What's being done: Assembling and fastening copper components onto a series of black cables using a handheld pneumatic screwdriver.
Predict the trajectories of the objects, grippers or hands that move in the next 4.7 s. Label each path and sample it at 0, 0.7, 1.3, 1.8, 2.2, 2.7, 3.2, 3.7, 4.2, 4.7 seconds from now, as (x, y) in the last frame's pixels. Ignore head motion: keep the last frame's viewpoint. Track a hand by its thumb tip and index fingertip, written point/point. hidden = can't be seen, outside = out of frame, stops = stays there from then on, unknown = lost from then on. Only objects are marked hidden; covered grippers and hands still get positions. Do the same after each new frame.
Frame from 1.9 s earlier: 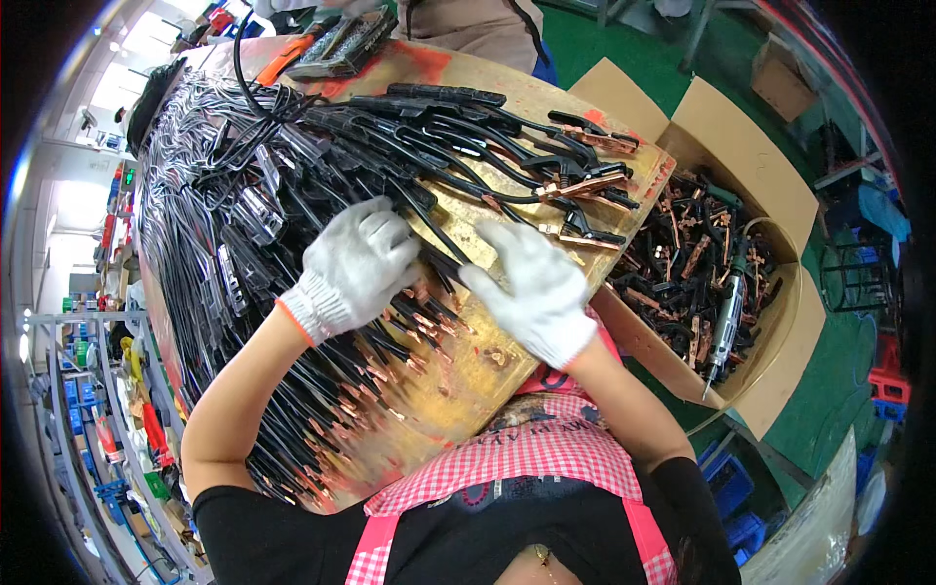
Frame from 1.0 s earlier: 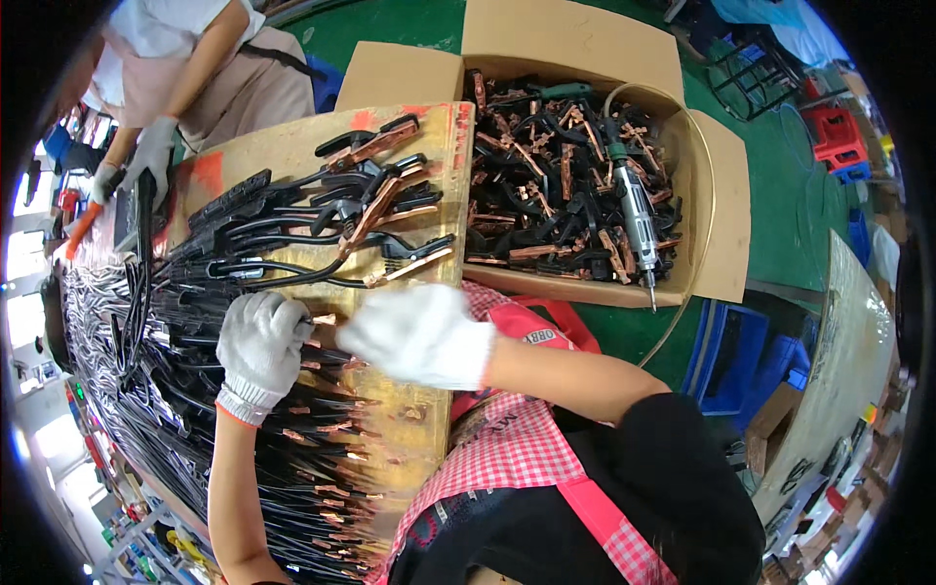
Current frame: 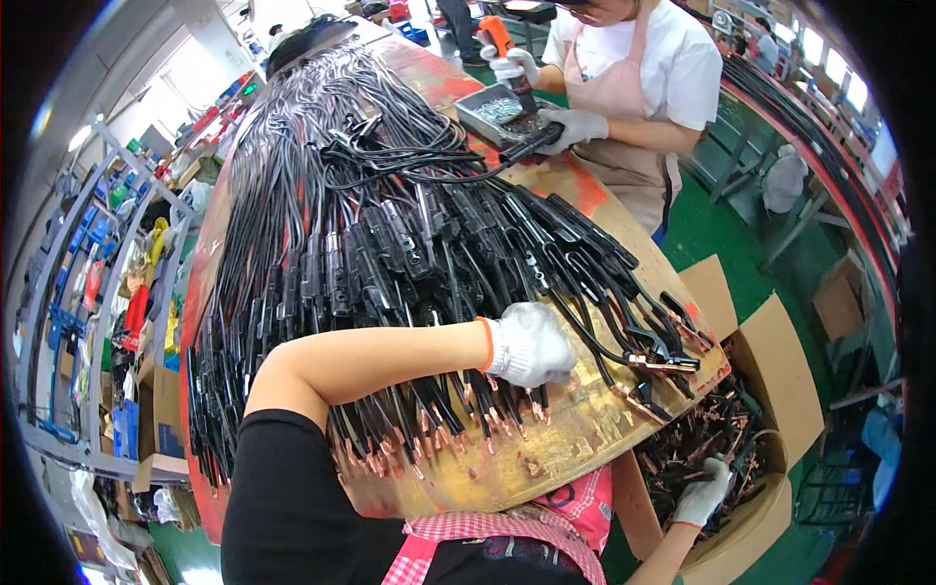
silver pneumatic screwdriver: (712, 498) (712, 498) (712, 498) (712, 498) (712, 498) (712, 498) (712, 498) (712, 498) (735, 484) (733, 397)
copper and black clamp: hidden (603, 412) (585, 399) (578, 393) (573, 389) (566, 381) (561, 387) (580, 397) (596, 392) (604, 394)
black cable with copper lug: (548, 366) (569, 360) (557, 368) (555, 363) (548, 362) (539, 355) (533, 362) (545, 360) (558, 354) (561, 360)
left hand: (553, 374)/(544, 365) (566, 364)/(576, 359) (562, 379)/(556, 374) (559, 369)/(551, 366) (555, 371)/(547, 369) (532, 353)/(536, 352) (518, 363)/(528, 365) (547, 383)/(555, 359) (565, 374)/(577, 361) (568, 376)/(563, 359)
right hand: (712, 466)/(716, 458) (586, 410)/(603, 396) (566, 399)/(581, 384) (562, 395)/(577, 373) (560, 398)/(571, 373) (554, 386)/(568, 372) (548, 388)/(560, 382) (676, 437)/(707, 423) (708, 492)/(735, 490) (762, 379)/(732, 360)

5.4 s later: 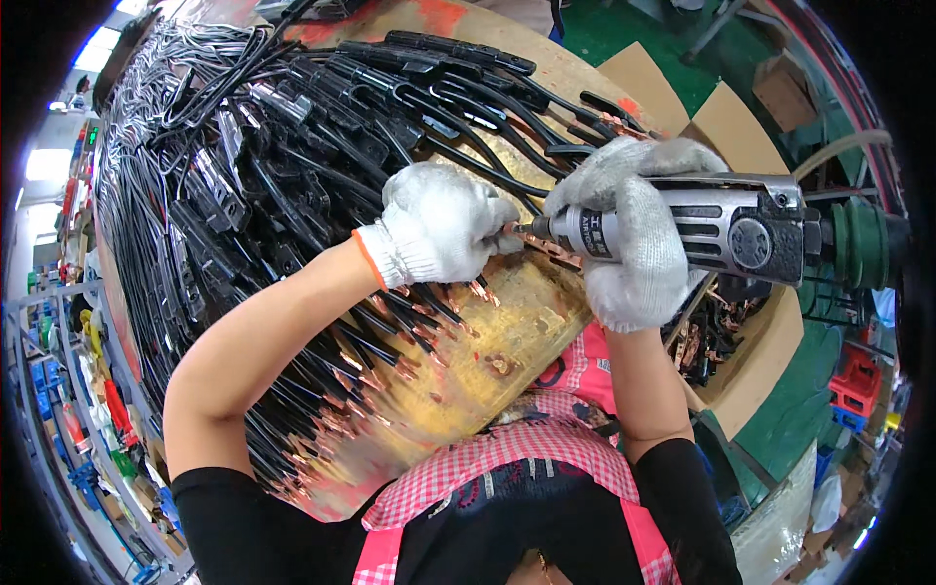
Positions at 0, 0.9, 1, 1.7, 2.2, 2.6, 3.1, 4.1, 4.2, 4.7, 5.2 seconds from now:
silver pneumatic screwdriver: (709, 231) (718, 204) (752, 222) (738, 336) stops
copper and black clamp: (553, 249) (549, 250) (547, 247) (587, 189) stops
copper and black clamp: hidden hidden hidden hidden hidden (706, 283) (581, 282) (544, 278) (544, 277) (537, 270) (527, 261)
black cable with copper lug: (490, 225) (489, 227) (484, 219) (499, 160) (497, 169) stops
black cable with copper lug: hidden hidden hidden hidden (469, 246) (469, 246) (466, 259) (502, 256) (503, 255) (497, 254) (483, 247)
left hand: (503, 242)/(493, 222) (504, 236)/(487, 218) (508, 232)/(494, 219) (531, 206)/(543, 149) (432, 230)/(439, 198) (419, 284)/(373, 286) (438, 249)/(428, 217) (504, 266)/(502, 255) (505, 265)/(500, 258) (505, 264)/(498, 266) (482, 257)/(482, 248)
right hand: (629, 181)/(636, 155) (621, 167)/(596, 165) (699, 185)/(675, 181) (713, 243)/(735, 239) (738, 251)/(739, 259) (687, 279)/(700, 262) (565, 292)/(579, 264) (523, 283)/(536, 257) (523, 281)/(535, 257) (520, 276)/(530, 253) (507, 272)/(518, 250)

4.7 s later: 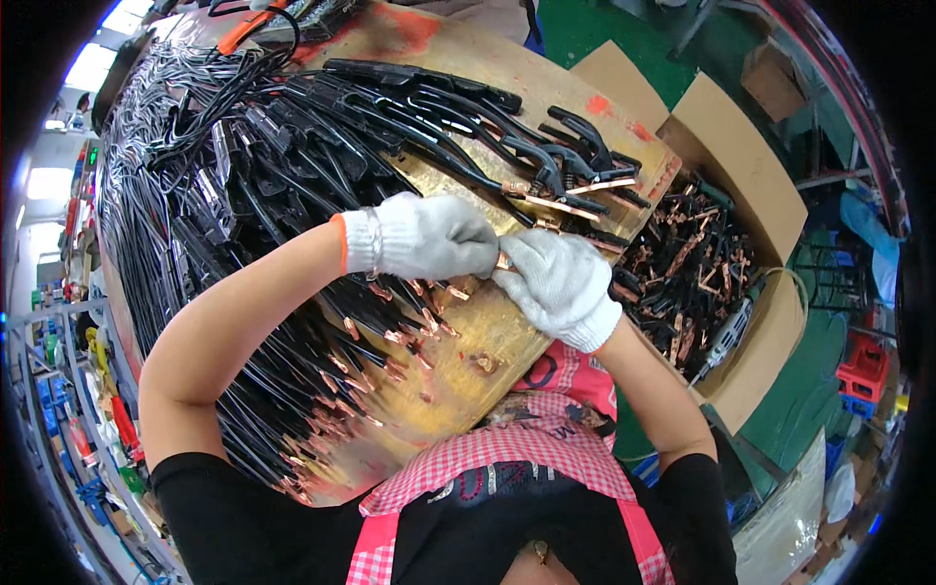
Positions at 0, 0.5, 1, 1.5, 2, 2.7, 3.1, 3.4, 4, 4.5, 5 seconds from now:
silver pneumatic screwdriver: (733, 329) (733, 329) (738, 320) (750, 296) (712, 234) (664, 235) (656, 259) (662, 280) (730, 288) (718, 306) (718, 306)
copper and black clamp: (516, 268) (507, 259) (537, 271) (534, 257) (538, 263) (544, 265) (542, 269) (540, 268) (565, 242) (561, 231) (561, 231)
black cable with copper lug: (471, 252) (459, 246) (474, 248) (474, 238) (475, 242) (484, 248) (483, 249) (484, 247) (501, 229) (477, 206) (477, 206)
left hand: (483, 263)/(479, 265) (462, 257)/(463, 249) (498, 276)/(501, 240) (502, 255)/(498, 234) (478, 262)/(480, 240) (481, 265)/(485, 246) (478, 267)/(481, 251) (479, 263)/(480, 246) (521, 242)/(530, 223) (440, 187)/(446, 175) (424, 237)/(421, 232)
right hand: (501, 274)/(508, 251) (488, 271)/(498, 249) (718, 320)/(756, 315) (768, 281)/(763, 262) (604, 198)/(626, 158) (597, 206)/(610, 160) (556, 225)/(576, 187) (549, 230)/(575, 195) (710, 291)/(736, 289) (663, 244)/(668, 236) (525, 306)/(543, 242)

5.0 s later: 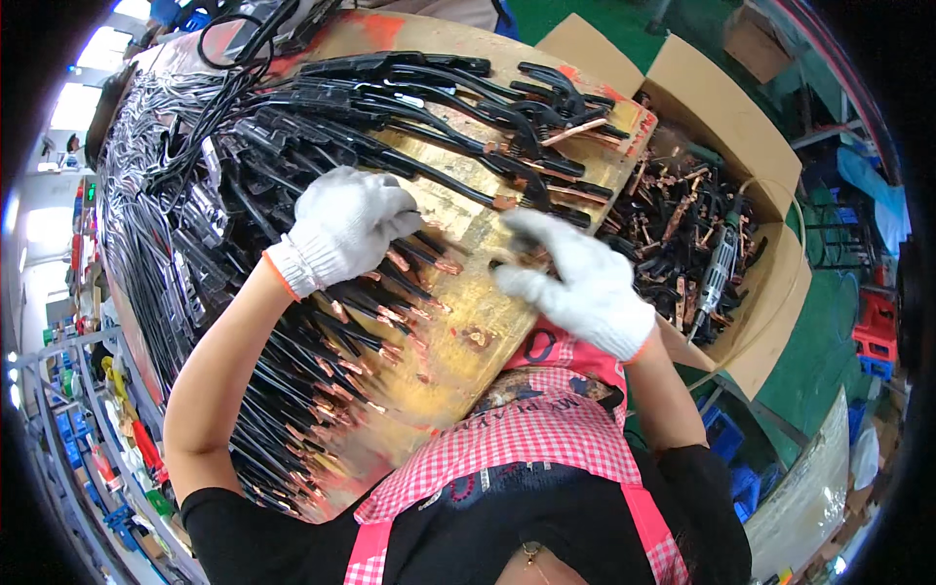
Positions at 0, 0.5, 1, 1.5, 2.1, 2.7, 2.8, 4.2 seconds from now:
silver pneumatic screwdriver: (720, 268) (720, 268) (720, 268) (720, 268) (720, 268) (720, 268) (720, 268) (730, 247)
copper and black clamp: (526, 259) (468, 273) (541, 265) (502, 236) (479, 243) (464, 240) (463, 241) (491, 229)
black cable with copper lug: (418, 234) (415, 228) (439, 210) (433, 212) (433, 226) (423, 226) (424, 228) (427, 214)
left hand: (404, 221)/(401, 217) (424, 232)/(423, 220) (445, 211)/(447, 209) (441, 214)/(440, 222) (436, 237)/(437, 240) (430, 232)/(426, 237) (433, 233)/(427, 239) (443, 243)/(442, 205)
right hand: (506, 274)/(521, 211) (450, 236)/(445, 238) (520, 267)/(534, 230) (486, 254)/(498, 220) (469, 254)/(470, 219) (453, 252)/(456, 226) (452, 251)/(456, 225) (709, 254)/(751, 256)

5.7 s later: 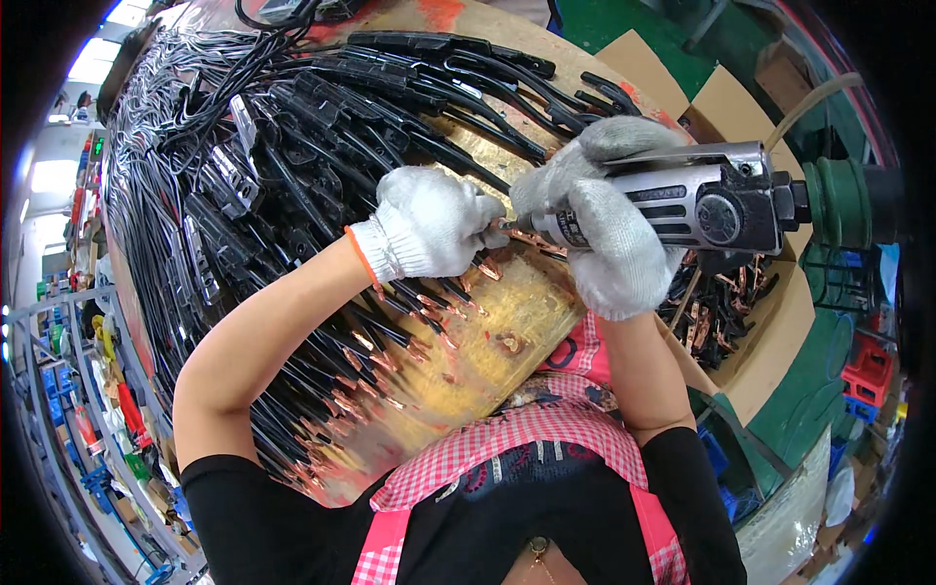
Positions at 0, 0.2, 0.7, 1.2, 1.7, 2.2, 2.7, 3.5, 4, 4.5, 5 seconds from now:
silver pneumatic screwdriver: (687, 202) (682, 193) (649, 225) (666, 228) (773, 250) (731, 264) (728, 306) stops
copper and black clamp: (538, 241) (541, 239) (533, 240) (540, 243) (529, 228) (558, 224) (555, 211) stops
copper and black clamp: hidden hidden hidden hidden hidden hidden (674, 242) (570, 279) (537, 262) (534, 268) (530, 268)
black cable with copper lug: (475, 221) (480, 220) (480, 222) (480, 223) (464, 202) (485, 185) (466, 181) stops
left hand: (485, 238)/(472, 223) (493, 237)/(478, 222) (489, 241)/(479, 223) (500, 236)/(487, 220) (490, 217)/(487, 204) (512, 217)/(516, 177) (440, 257)/(449, 219) (471, 231)/(470, 212) (491, 248)/(502, 238) (492, 252)/(487, 246) (495, 250)/(489, 242)
right hand: (569, 179)/(574, 127) (571, 176)/(582, 121) (557, 209)/(584, 141) (540, 209)/(559, 150) (709, 228)/(701, 221) (706, 263)/(731, 252) (676, 220)/(673, 215) (557, 290)/(571, 262) (518, 275)/(533, 240) (520, 279)/(527, 244) (522, 280)/(527, 246)

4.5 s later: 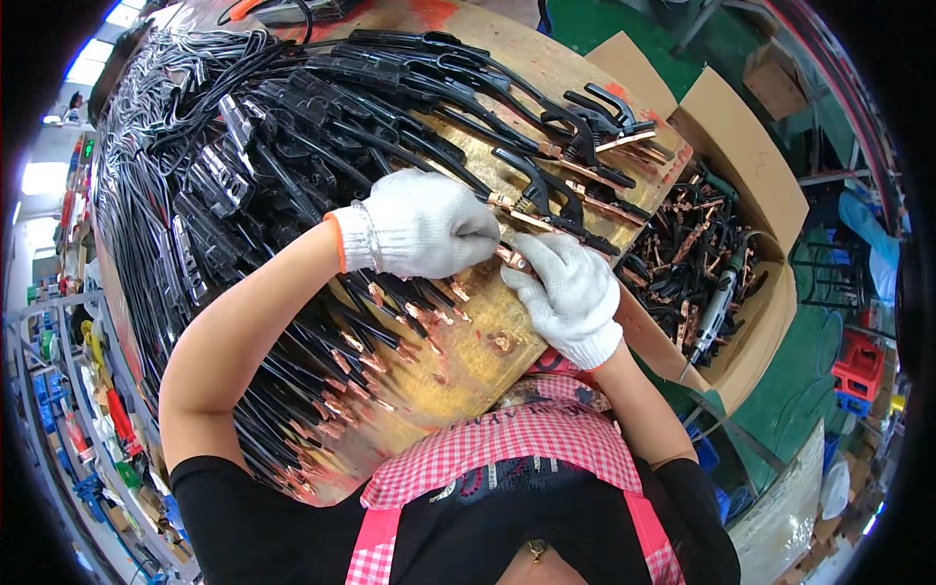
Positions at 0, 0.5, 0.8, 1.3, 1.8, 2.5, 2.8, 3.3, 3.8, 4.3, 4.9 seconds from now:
copper and black clamp: (525, 266) (521, 267) (491, 301) (536, 280) (529, 264) (513, 267) (509, 266) (501, 260) (505, 266) (540, 297) (423, 339)
left hand: (483, 251)/(478, 245) (486, 248)/(480, 241) (481, 243)/(477, 232) (493, 250)/(488, 247) (496, 246)/(487, 241) (488, 260)/(473, 263) (480, 257)/(463, 266) (471, 256)/(470, 241) (466, 266)/(466, 253) (456, 257)/(453, 238) (461, 250)/(465, 234)
right hand: (511, 278)/(518, 243) (513, 279)/(518, 244) (502, 252)/(502, 242) (530, 284)/(532, 262) (512, 274)/(522, 238) (506, 280)/(503, 238) (497, 273)/(500, 242) (494, 270)/(498, 237) (493, 274)/(497, 240) (516, 310)/(521, 277) (528, 281)/(528, 272)

